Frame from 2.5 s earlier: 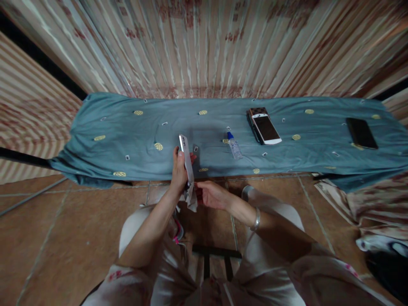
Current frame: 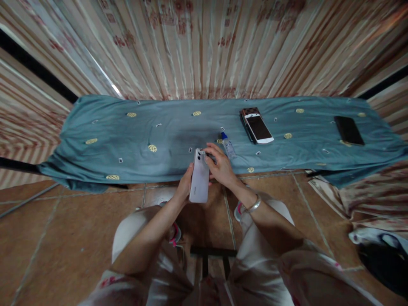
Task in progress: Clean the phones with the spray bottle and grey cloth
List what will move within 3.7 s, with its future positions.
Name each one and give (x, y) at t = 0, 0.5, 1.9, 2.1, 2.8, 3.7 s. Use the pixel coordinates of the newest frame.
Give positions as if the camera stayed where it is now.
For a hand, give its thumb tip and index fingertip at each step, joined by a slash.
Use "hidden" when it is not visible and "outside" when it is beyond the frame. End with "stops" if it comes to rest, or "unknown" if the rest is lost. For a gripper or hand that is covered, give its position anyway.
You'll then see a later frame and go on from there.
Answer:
grey cleaning cloth: (204, 155) (203, 154) (193, 160) (193, 161) (197, 157) (201, 159)
left hand: (193, 165)/(206, 166) (193, 165)/(206, 166) (188, 161)/(199, 163) stops
right hand: (206, 157)/(200, 153) (206, 157)/(200, 154) (198, 168)/(189, 160) (198, 168)/(188, 161) (201, 164)/(192, 158) (202, 160)/(196, 155)

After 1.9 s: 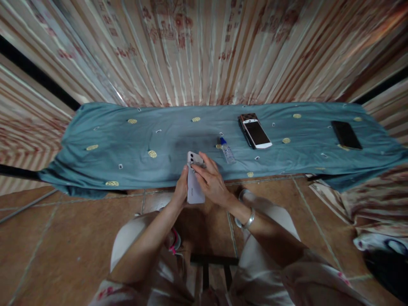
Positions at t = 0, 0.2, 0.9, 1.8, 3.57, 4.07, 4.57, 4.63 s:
pale lavender smartphone: (194, 179) (195, 181) (198, 185) (198, 186) (181, 190) (185, 192) stops
grey cleaning cloth: (193, 166) (193, 167) (196, 162) (201, 164) (175, 174) (179, 167) stops
left hand: (188, 166)/(199, 169) (189, 166)/(198, 169) (193, 170)/(199, 165) (193, 170)/(198, 167) (174, 172)/(182, 170) (177, 175)/(183, 165) stops
right hand: (198, 174)/(189, 166) (197, 174)/(188, 166) (201, 170)/(192, 164) (201, 165)/(196, 160) (179, 183)/(170, 174) (183, 176)/(175, 163) (186, 176)/(173, 166) (186, 175)/(174, 165)

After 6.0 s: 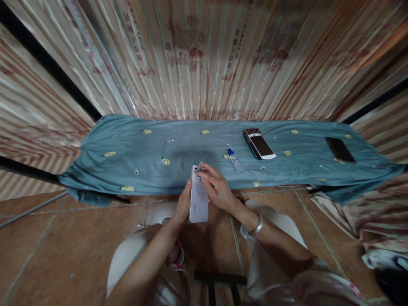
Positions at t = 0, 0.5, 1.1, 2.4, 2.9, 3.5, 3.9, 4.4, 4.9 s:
pale lavender smartphone: (199, 195) (197, 193) (203, 194) (206, 201) (206, 199) (204, 195) stops
grey cleaning cloth: (200, 170) (201, 175) (209, 172) (207, 174) (207, 171) (205, 170) (207, 171) (211, 179) (205, 170)
left hand: (192, 180)/(201, 181) (192, 178)/(202, 180) (197, 181)/(205, 177) (202, 183)/(212, 184) (202, 182)/(212, 183) (199, 181)/(207, 180) (201, 179)/(200, 172) (204, 180)/(200, 172) (199, 179)/(202, 176)
right hand: (203, 179)/(193, 174) (201, 182)/(196, 173) (210, 169)/(205, 168) (213, 175)/(205, 175) (214, 174)/(205, 173) (211, 176)/(201, 173) stops

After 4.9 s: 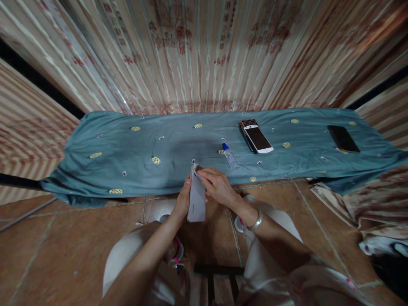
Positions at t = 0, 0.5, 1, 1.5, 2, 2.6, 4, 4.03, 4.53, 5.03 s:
pale lavender smartphone: (197, 195) (195, 193) (197, 194) (194, 191) (193, 191) (198, 190) (205, 188) (205, 188) (205, 187) (203, 185)
grey cleaning cloth: (196, 169) (197, 171) (195, 170) (198, 170) (196, 172) (202, 168) (209, 162) (209, 162) (206, 162) (205, 167)
left hand: (190, 179)/(194, 174) (188, 178)/(192, 172) (189, 178)/(193, 171) (187, 177)/(191, 173) (185, 176)/(190, 169) (192, 174)/(193, 168) (199, 169)/(208, 173) (199, 169)/(208, 173) (199, 168)/(203, 169) (196, 168)/(201, 164)
right hand: (201, 176)/(193, 174) (199, 180)/(191, 179) (198, 179)/(189, 178) (200, 178)/(192, 176) (197, 182)/(188, 180) (204, 176)/(196, 173) (214, 166)/(206, 163) (214, 166)/(206, 163) (211, 170)/(202, 165) (208, 177)/(198, 173)

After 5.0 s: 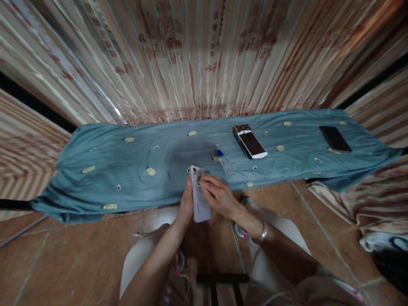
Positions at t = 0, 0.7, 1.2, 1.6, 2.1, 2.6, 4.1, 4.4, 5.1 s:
pale lavender smartphone: (200, 196) (204, 198) (206, 199) (203, 201) (205, 198) (202, 195) (197, 198) (195, 195) (189, 192)
grey cleaning cloth: (200, 178) (199, 173) (201, 169) (197, 174) (204, 169) (203, 168) (204, 179) (203, 180) (199, 186)
left hand: (191, 179)/(196, 173) (197, 183)/(199, 174) (201, 184)/(201, 174) (199, 184)/(198, 175) (201, 184)/(198, 175) (197, 180)/(198, 171) (193, 184)/(186, 173) (188, 181)/(184, 171) (177, 177)/(187, 177)
right hand: (203, 188)/(193, 184) (205, 183)/(194, 174) (209, 179)/(198, 169) (205, 185)/(194, 178) (211, 176)/(201, 167) (208, 181)/(199, 168) (202, 176)/(196, 165) (200, 177)/(195, 165) (196, 184)/(189, 175)

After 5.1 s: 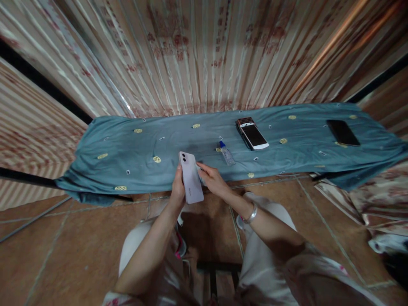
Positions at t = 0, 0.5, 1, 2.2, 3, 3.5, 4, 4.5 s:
pale lavender smartphone: (191, 178) (190, 180) (181, 174) (193, 176) (179, 171) (176, 173) (195, 183) (197, 188)
grey cleaning cloth: (201, 173) (202, 181) (199, 196) (191, 170) (182, 186) (194, 182) (206, 158) (199, 160)
left hand: (180, 163)/(189, 164) (180, 167)/(192, 167) (171, 160)/(170, 157) (190, 166)/(176, 159) (170, 160)/(178, 159) (162, 159)/(172, 156) (188, 165)/(195, 163) (193, 170)/(198, 168)
right hand: (198, 171)/(192, 163) (196, 176)/(191, 175) (194, 186)/(189, 185) (198, 177)/(187, 169) (195, 200)/(177, 193) (202, 195)/(189, 190) (209, 166)/(200, 160) (203, 170)/(194, 162)

